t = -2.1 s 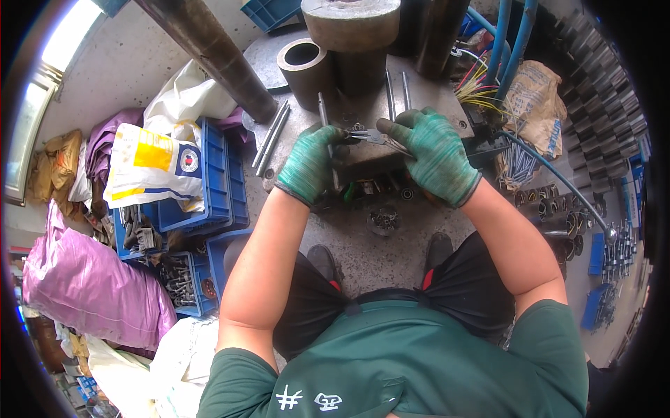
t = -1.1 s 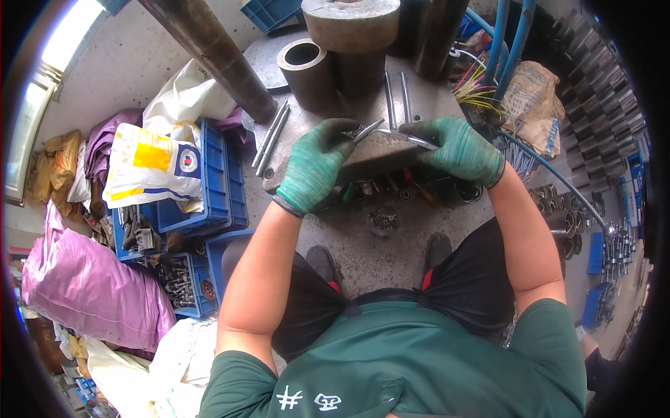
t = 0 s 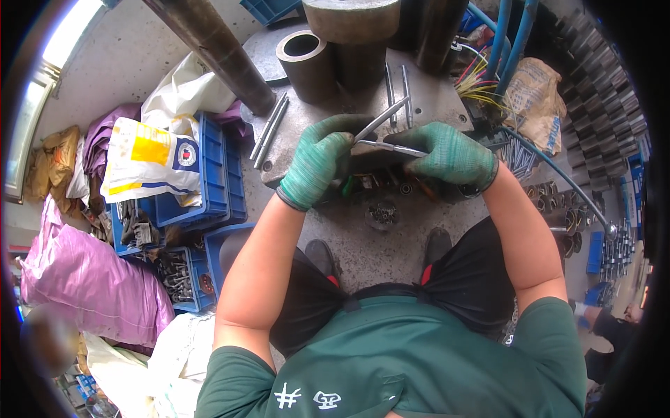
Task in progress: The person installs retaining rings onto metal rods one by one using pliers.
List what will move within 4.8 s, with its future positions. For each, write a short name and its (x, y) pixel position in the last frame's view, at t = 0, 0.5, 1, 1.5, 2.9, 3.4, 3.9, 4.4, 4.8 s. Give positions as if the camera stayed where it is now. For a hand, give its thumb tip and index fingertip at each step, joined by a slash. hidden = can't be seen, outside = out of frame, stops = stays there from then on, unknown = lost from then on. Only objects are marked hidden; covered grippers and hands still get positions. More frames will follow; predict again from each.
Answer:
bent-nose retaining ring pliers: (394, 147) (389, 150) (385, 140) (427, 80) (407, 105) (389, 122) (385, 125) (401, 114) (419, 105)
steel rod: (371, 126) (368, 124) (351, 109) (347, 110) (339, 103) (332, 104) (330, 112) (343, 106) (352, 110)
small retaining ring: hidden hidden hidden hidden hidden (355, 115) (352, 117) (365, 101) (377, 82)
left hand: (348, 138)/(368, 121) (343, 141)/(367, 120) (325, 120)/(356, 106) (347, 122)/(343, 108) (344, 113)/(335, 97) (347, 112)/(346, 105) (342, 116)/(344, 115) (349, 115)/(355, 109) (343, 122)/(352, 103)
right hand: (411, 169)/(389, 141) (409, 173)/(387, 147) (403, 166)/(382, 158) (428, 105)/(413, 95) (406, 131)/(400, 115) (415, 140)/(394, 110) (412, 140)/(386, 111) (417, 131)/(400, 103) (422, 126)/(412, 98)

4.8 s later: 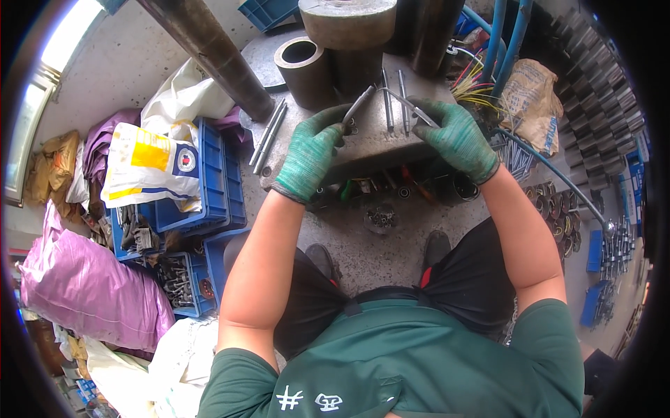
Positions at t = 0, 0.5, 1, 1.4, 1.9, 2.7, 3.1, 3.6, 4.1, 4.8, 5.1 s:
bent-nose retaining ring pliers: (415, 110) (406, 140) (400, 149) (398, 151) (417, 107) (408, 98) (423, 75) (425, 118) (428, 96) (402, 113) (395, 111)
steel rod: (349, 116) (362, 137) (360, 144) (345, 138) (274, 118) (280, 137) stops
steel rod: (404, 100) (404, 100) (404, 100) (404, 100) (404, 100) (404, 100) (404, 90) (348, 123) (354, 121) (335, 102) (341, 103)
small retaining ring: (374, 88) (368, 134) (364, 142) hidden hidden hidden hidden hidden hidden hidden hidden
left hand: (340, 128)/(349, 109) (351, 139)/(360, 125) (356, 140)/(362, 136) (332, 130)/(355, 134) (278, 130)/(280, 119) (343, 136)/(344, 119) (365, 136)/(368, 114) (338, 134)/(345, 115) (343, 134)/(344, 120) (338, 120)/(329, 108) (339, 122)/(332, 109)
right hand: (418, 130)/(408, 103) (421, 157)/(402, 130) (417, 169)/(396, 139) (411, 175)/(391, 158) (423, 133)/(410, 121) (406, 115)/(415, 100) (416, 101)/(417, 99) (409, 122)/(399, 120) (415, 114)/(407, 110) (402, 147)/(400, 104) (404, 147)/(402, 104)

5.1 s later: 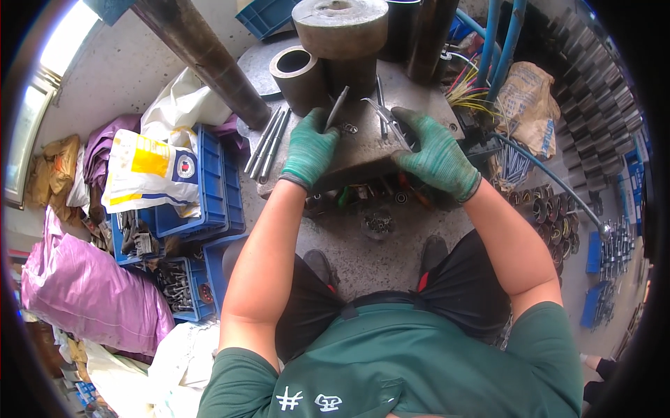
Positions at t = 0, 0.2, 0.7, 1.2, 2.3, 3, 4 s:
bent-nose retaining ring pliers: (388, 118) (389, 118) (381, 130) (372, 135) (372, 130) (394, 118) (383, 150)
steel rod: (334, 113) (335, 114) (323, 117) (320, 132) (320, 131) (339, 121) (357, 135)
small retaining ring: hidden hidden hidden (342, 128) (342, 124) (358, 99) (348, 142)
left hand: (334, 130)/(328, 116) (335, 130)/(329, 115) (333, 123)/(334, 119) (334, 128)/(341, 128) (332, 121)/(343, 125) (332, 135)/(338, 121) (338, 142)/(354, 126)
right hand: (397, 154)/(395, 111) (401, 152)/(396, 110) (407, 152)/(387, 117) (404, 154)/(378, 124) (401, 148)/(376, 123) (403, 139)/(387, 113) (406, 173)/(376, 150)

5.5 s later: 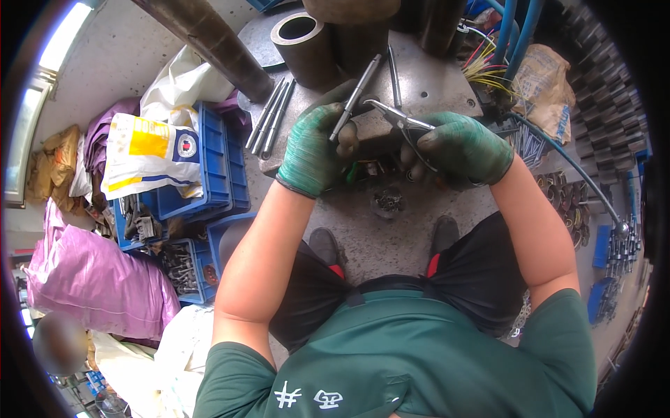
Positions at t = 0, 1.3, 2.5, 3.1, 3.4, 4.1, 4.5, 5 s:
bent-nose retaining ring pliers: (400, 117) (434, 72) (447, 62) (393, 105) (384, 115) stops
steel rod: (355, 97) (320, 94) (380, 150) (313, 106) (316, 116) stops
left hand: (336, 108)/(357, 86) (336, 116)/(339, 93) (366, 145)/(371, 133) (342, 109)/(340, 108) (338, 108)/(338, 110) stops
right hand: (422, 145)/(397, 137) (432, 111)/(418, 92) (444, 100)/(435, 79) (417, 140)/(403, 96) (413, 137)/(391, 99) (406, 136)/(384, 100) stops

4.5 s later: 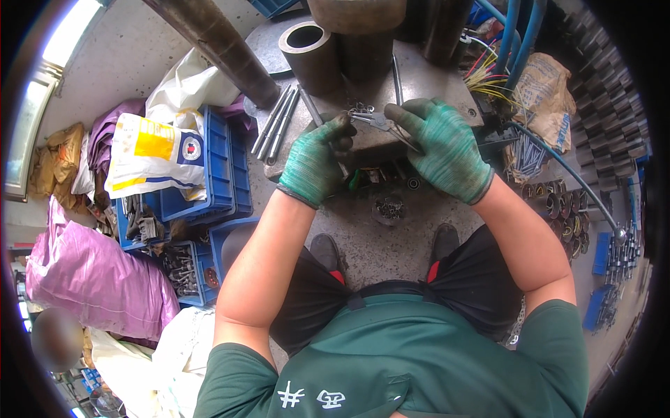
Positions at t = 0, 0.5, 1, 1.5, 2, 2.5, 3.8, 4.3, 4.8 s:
bent-nose retaining ring pliers: (383, 123) (382, 124) (389, 119) (417, 110) (413, 137) (407, 146) (403, 98) (409, 82) (436, 98)
steel rod: (321, 127) (320, 127) (318, 111) (353, 113) (367, 136) (367, 141) (311, 108) (310, 110) (290, 109)
steel rod: (398, 84) (398, 84) (398, 84) (398, 84) (398, 84) (398, 84) (398, 84) (403, 89) (396, 100)
small retaining ring: (349, 115) (349, 114) (351, 110) (376, 94) (373, 131) (368, 142) hidden hidden hidden
left hand: (341, 117)/(341, 118) (341, 117)/(339, 118) (348, 118)/(348, 117) (344, 127)/(347, 106) (358, 130)/(367, 122) (361, 136)/(369, 128) (302, 134)/(315, 122) (316, 124)/(308, 121) (299, 123)/(290, 121)
right hand: (413, 143)/(388, 109) (413, 143)/(389, 108) (422, 140)/(395, 107) (433, 134)/(414, 101) (437, 156)/(410, 123) (435, 167)/(406, 134) (407, 113)/(408, 98) (408, 99)/(412, 94) (421, 121)/(413, 107)

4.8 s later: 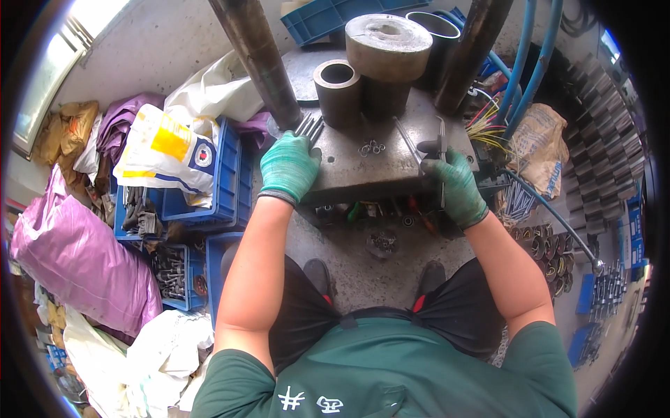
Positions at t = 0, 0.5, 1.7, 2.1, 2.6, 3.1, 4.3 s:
bent-nose retaining ring pliers: (442, 144) (388, 172) (445, 153) (449, 151) (423, 155) (405, 158) (418, 141)
steel rod: (408, 142) (336, 150) (371, 142) (361, 131) (357, 127) (354, 127) (368, 129)
left hand: (317, 150)/(308, 147) (347, 142)/(354, 139) (363, 152)/(363, 139) (365, 142)/(357, 131) (359, 142)/(355, 134) (366, 147)/(368, 138) (361, 139)/(367, 129)
right hand: (426, 163)/(421, 150) (389, 185)/(385, 168) (429, 164)/(424, 155) (434, 160)/(428, 157) (432, 170)/(415, 157) (431, 184)/(410, 148) (429, 165)/(418, 135)

